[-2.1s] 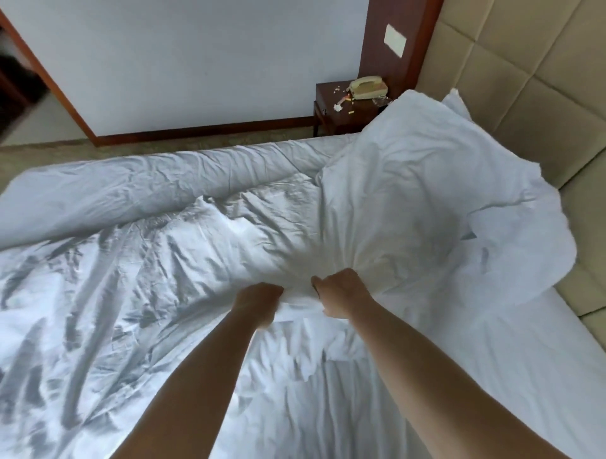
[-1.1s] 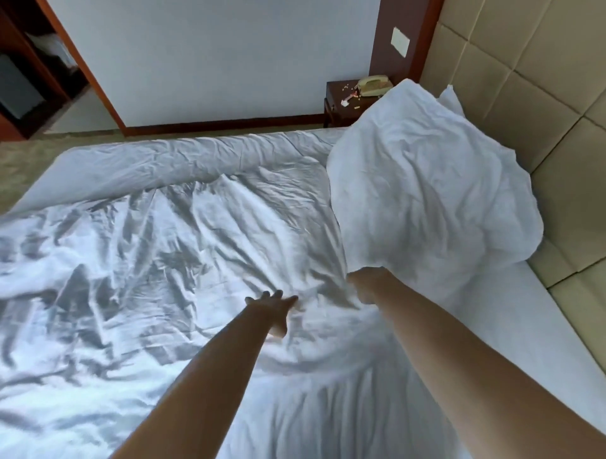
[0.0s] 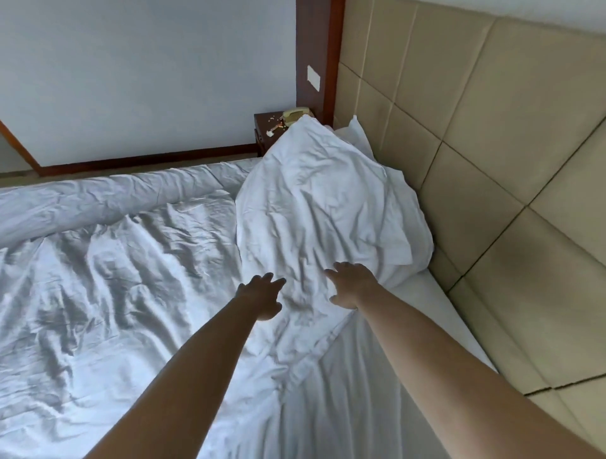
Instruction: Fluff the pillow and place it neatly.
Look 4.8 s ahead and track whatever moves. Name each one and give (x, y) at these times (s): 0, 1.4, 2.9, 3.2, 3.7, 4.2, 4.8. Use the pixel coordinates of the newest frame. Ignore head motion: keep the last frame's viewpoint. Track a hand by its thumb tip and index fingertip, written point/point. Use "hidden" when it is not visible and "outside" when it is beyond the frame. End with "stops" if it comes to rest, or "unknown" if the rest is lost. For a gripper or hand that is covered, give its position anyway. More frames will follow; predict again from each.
white quilt: (180, 298) (290, 224) (191, 295) stops
left hand: (279, 302)/(284, 276) (356, 240)/(345, 210) (368, 229)/(369, 217) (354, 252)/(349, 233) (266, 338)/(265, 300) (150, 458)/(165, 399) (137, 381)/(129, 395)
right hand: (330, 294)/(325, 268) (360, 192)/(364, 198) (414, 226)/(404, 211) (391, 238)/(384, 221) (320, 303)/(316, 274) (223, 409)/(224, 370) (167, 368)/(202, 355)

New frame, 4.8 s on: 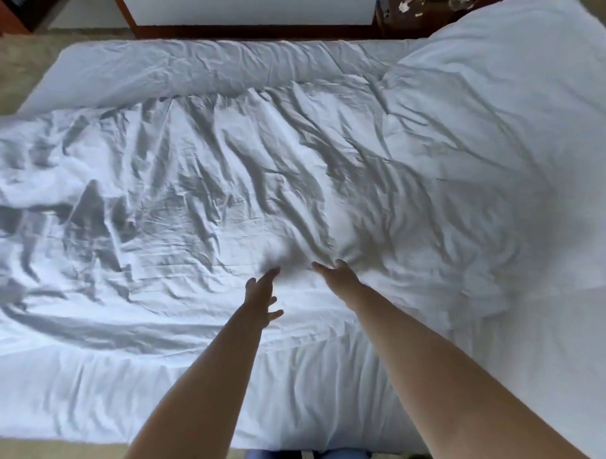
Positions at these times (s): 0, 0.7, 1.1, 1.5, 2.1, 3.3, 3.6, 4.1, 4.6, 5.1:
white quilt: (265, 208) (268, 205) (259, 179) (263, 198) (225, 205) stops
left hand: (284, 269)/(267, 277) (231, 244)/(246, 248) (226, 207)/(232, 199) (240, 277)/(242, 274) (168, 300)/(179, 301) outside outside outside outside outside
right hand: (310, 264)/(334, 260) (317, 226)/(315, 243) (299, 192)/(298, 191) (313, 263)/(311, 262) (266, 269)/(258, 282) outside outside outside outside outside

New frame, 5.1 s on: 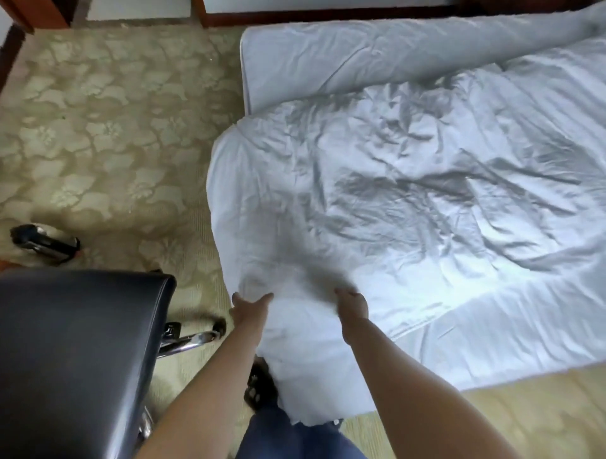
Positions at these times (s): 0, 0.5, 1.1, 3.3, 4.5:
white quilt: (440, 180) (397, 212) (401, 210) (465, 140) (465, 140)
left hand: (271, 293)/(239, 294) (270, 290)/(276, 294) (264, 312)/(264, 313) (219, 219)/(227, 221) (247, 136)/(261, 134)
right hand: (336, 289)/(335, 293) (327, 299)/(324, 315) (314, 278)/(299, 285) (278, 237)/(284, 237) (265, 158)/(262, 152)

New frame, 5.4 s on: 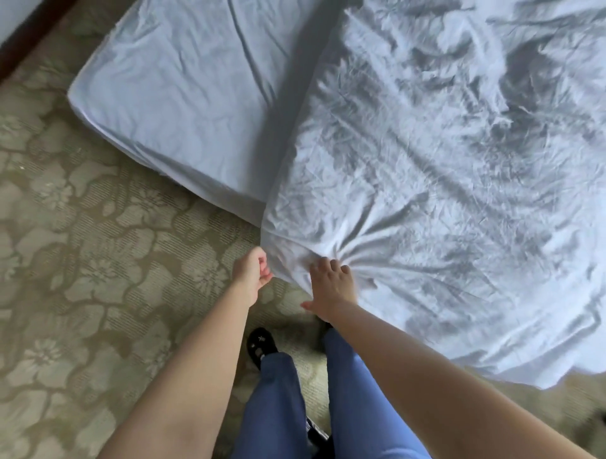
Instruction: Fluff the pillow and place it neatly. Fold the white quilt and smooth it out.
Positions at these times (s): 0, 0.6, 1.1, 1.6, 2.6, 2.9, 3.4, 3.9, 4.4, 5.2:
white quilt: (454, 161) (424, 184) (420, 186) (444, 175) (519, 74) outside outside outside outside outside
left hand: (266, 259)/(261, 264) (257, 274)/(263, 278) (245, 274)/(249, 282) (279, 227)/(259, 223) (381, 152)/(376, 167) (392, 100)/(416, 117) (471, 46)/outside outside outside outside
right hand: (301, 298)/(313, 263) (311, 306)/(304, 294) (309, 292)/(305, 287) (317, 278)/(325, 243) (336, 269)/(443, 222) (474, 225)/(487, 187) (519, 51)/(515, 60) (473, 108)/(566, 27) outside outside

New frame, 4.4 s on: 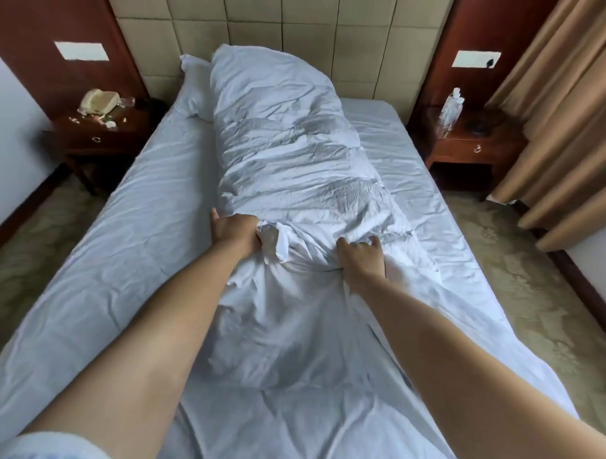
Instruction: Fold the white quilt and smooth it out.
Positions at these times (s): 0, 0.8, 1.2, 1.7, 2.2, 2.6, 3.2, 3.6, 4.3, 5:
white quilt: (298, 194) (295, 206) (297, 203) (299, 199) (324, 206) (349, 203) (332, 182) (319, 200) (325, 181) (319, 190)
left hand: (257, 227)/(253, 231) (270, 242)/(269, 225) (272, 242)/(268, 228) (287, 262)/(301, 242) (355, 289)/(363, 262) (400, 288)/(380, 258) (378, 215)/(362, 198) (369, 240)/(361, 206) (337, 194)/(333, 191) (345, 226)/(342, 213)
right hand: (351, 258)/(343, 244) (308, 228)/(308, 222) (311, 244)/(314, 242) (351, 265)/(350, 262) (417, 281)/(420, 245) (429, 274)/(464, 248) (413, 186)/(420, 189) (392, 236)/(416, 238) (395, 201)/(407, 201) (367, 223)/(372, 210)

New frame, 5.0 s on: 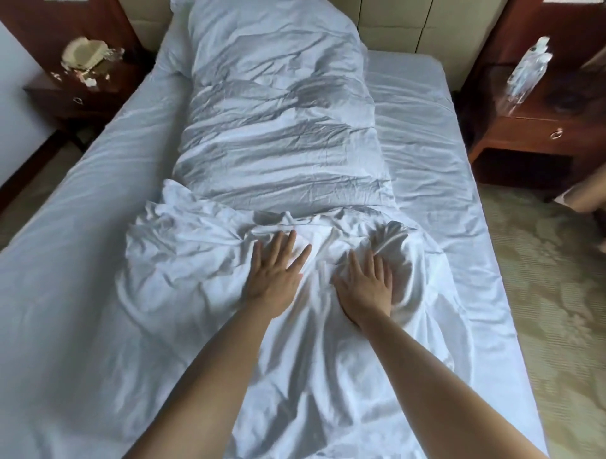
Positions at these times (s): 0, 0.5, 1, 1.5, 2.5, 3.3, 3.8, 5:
left hand: (301, 274)/(305, 249) (245, 264)/(257, 225) (227, 213)/(225, 220) (241, 249)/(230, 228) (185, 259)/(174, 229) (257, 317)/(250, 286) (308, 399)/(305, 355) outside
right hand: (337, 271)/(352, 247) (328, 255)/(321, 215) (326, 207)/(334, 206) (308, 252)/(332, 231) (232, 259)/(244, 232) (274, 333)/(283, 298) (332, 414)/(340, 364) outside/(548, 443)

